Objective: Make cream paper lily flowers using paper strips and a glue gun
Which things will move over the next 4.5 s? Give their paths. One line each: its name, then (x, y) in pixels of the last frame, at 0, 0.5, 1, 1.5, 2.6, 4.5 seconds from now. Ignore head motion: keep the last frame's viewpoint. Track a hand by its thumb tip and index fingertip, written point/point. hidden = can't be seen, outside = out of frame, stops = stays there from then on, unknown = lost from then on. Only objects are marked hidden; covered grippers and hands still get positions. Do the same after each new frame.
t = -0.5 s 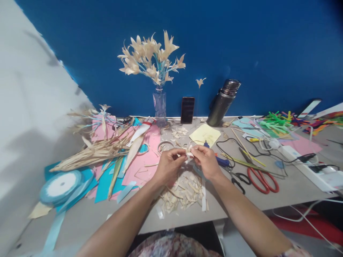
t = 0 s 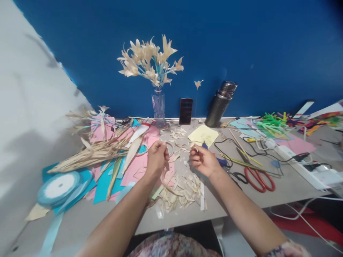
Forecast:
thin stem with cream paper petal: (180, 153) (190, 144) (167, 163) (163, 162) stops
left hand: (168, 144)/(165, 149) (150, 140)/(150, 144) (127, 177)/(126, 191) (94, 184)/(93, 197) (79, 208)/(93, 193) (124, 167)/(127, 170)
right hand: (192, 144)/(194, 149) (199, 136)/(201, 139) (180, 157)/(186, 159) (197, 152)/(198, 158) (117, 215)/(115, 206) (225, 172)/(224, 172)

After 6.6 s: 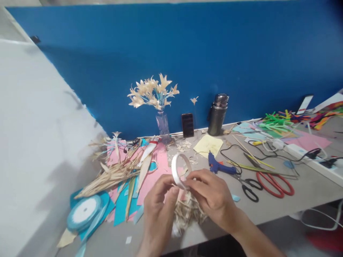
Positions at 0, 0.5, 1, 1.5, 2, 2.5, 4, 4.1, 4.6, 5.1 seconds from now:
white double-sided tape roll: (181, 171) (188, 162) (196, 173) (199, 171) (200, 171) (200, 175) (202, 175) (202, 176) (211, 170) (205, 169)
left hand: (178, 184)/(181, 183) (186, 180)/(186, 181) (195, 184)/(197, 187) (198, 181)/(202, 186) (196, 177)/(201, 186) (192, 187)/(199, 192) (195, 181)/(192, 191) (194, 181)/(192, 191) (188, 176)/(185, 187) (193, 178)/(193, 192)
right hand: (191, 186)/(183, 185) (209, 170)/(205, 155) (208, 162)/(195, 155) (210, 160)/(198, 156) (210, 159)/(198, 156) (209, 163)/(199, 160) (207, 162)/(202, 163) (207, 163)/(201, 164) (219, 160)/(210, 159) (206, 165)/(205, 170)

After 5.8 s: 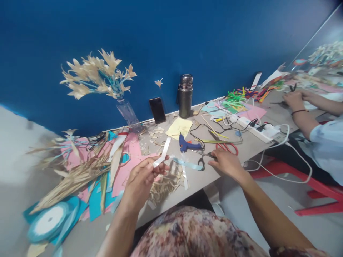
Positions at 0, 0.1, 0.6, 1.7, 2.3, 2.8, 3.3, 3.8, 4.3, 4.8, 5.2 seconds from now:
white double-sided tape roll: (167, 148) (166, 149) (166, 151) (179, 173) (169, 184) (169, 194) (161, 177) (140, 160) stops
black-handled scissors: (204, 159) (205, 158) (224, 173) (188, 215) (208, 170) (208, 163) stops
short strip of white tape: hidden hidden hidden (165, 209) (152, 222) (146, 243) (119, 244) (129, 208) (150, 210) (149, 220) (152, 213)
left hand: (155, 164)/(159, 170) (155, 164)/(159, 171) (156, 166)/(158, 174) (159, 219)/(166, 218) (143, 230)/(154, 231) (136, 251)/(148, 255) (109, 254)/(126, 248) (115, 226)/(126, 220) (144, 213)/(149, 221) (151, 219)/(151, 225) (139, 211)/(142, 213)
right hand: (211, 161)/(213, 159) (214, 160)/(215, 161) (227, 173)/(228, 178) (196, 237)/(190, 229) (211, 177)/(218, 176) (210, 166)/(208, 160) (163, 183)/(163, 182) (135, 188)/(133, 188) (151, 219)/(159, 216) (145, 227)/(155, 218) (154, 214)/(164, 210)

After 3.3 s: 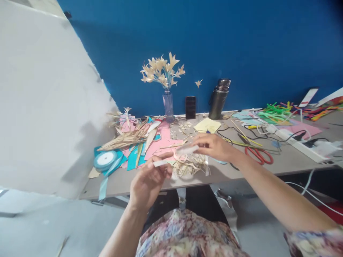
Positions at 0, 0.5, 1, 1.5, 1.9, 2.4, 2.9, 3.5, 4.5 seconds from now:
white double-sided tape roll: (187, 151) (169, 138) stops
short strip of white tape: (161, 163) (165, 154) (180, 160) (177, 169) (180, 164) (179, 154) (177, 153) (176, 157) (175, 164)
left hand: (156, 163)/(164, 169) (158, 155)/(163, 158) (176, 159)/(178, 168) (178, 170)/(177, 174) (169, 162)/(171, 164) (180, 156)/(179, 159) (177, 155)/(177, 157) (170, 155)/(172, 159) (176, 163)/(174, 169)
right hand: (191, 148)/(190, 150) (170, 144)/(167, 147) (181, 163)/(185, 168) (174, 170)/(180, 170) (184, 161)/(190, 166) (179, 151)/(184, 157) (177, 149)/(182, 155) (178, 154)/(185, 160) (176, 161)/(181, 169)

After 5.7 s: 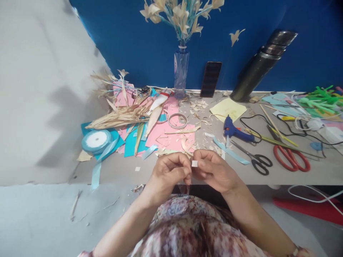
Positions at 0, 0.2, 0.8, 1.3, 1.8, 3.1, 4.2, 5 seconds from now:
short strip of white tape: (194, 163) (193, 167) (191, 168) (192, 172) (194, 180) (192, 179) (197, 175) (196, 188)
left hand: (192, 168)/(189, 173) (190, 168)/(191, 170) (187, 169)/(182, 175) (185, 172)/(188, 182) (188, 176)/(193, 188) (185, 175)/(189, 181) (194, 177)/(191, 186) (196, 184)/(193, 192)
right hand: (198, 163)/(201, 170) (197, 166)/(200, 171) (215, 155)/(210, 161) (197, 167)/(192, 174) (199, 173)/(197, 180) (198, 173)/(193, 183) (212, 176)/(204, 183) (204, 183)/(201, 192)

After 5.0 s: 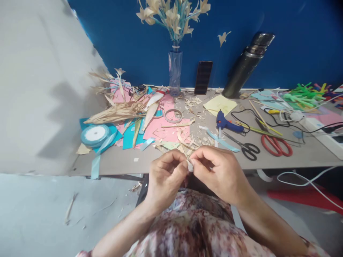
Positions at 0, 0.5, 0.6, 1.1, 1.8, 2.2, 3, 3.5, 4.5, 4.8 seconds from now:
short strip of white tape: (190, 165) (186, 160) (186, 159) (188, 142) (188, 141) (187, 142) (185, 141) (159, 138) hidden hidden
left hand: (189, 162)/(187, 169) (182, 152)/(183, 157) (186, 150)/(183, 160) (185, 139)/(184, 150) (184, 139)/(184, 149) (184, 140)/(183, 149) (181, 138)/(178, 145) (159, 136)/(153, 147) (135, 116)/(136, 118) (141, 125)/(140, 123)
right hand: (196, 160)/(194, 168) (190, 155)/(191, 163) (191, 152)/(190, 161) (193, 138)/(196, 144) (197, 138)/(201, 146) (197, 140)/(201, 147) (201, 138)/(206, 143) (237, 137)/(244, 145) (249, 137)/(251, 148) (249, 139)/(250, 149)

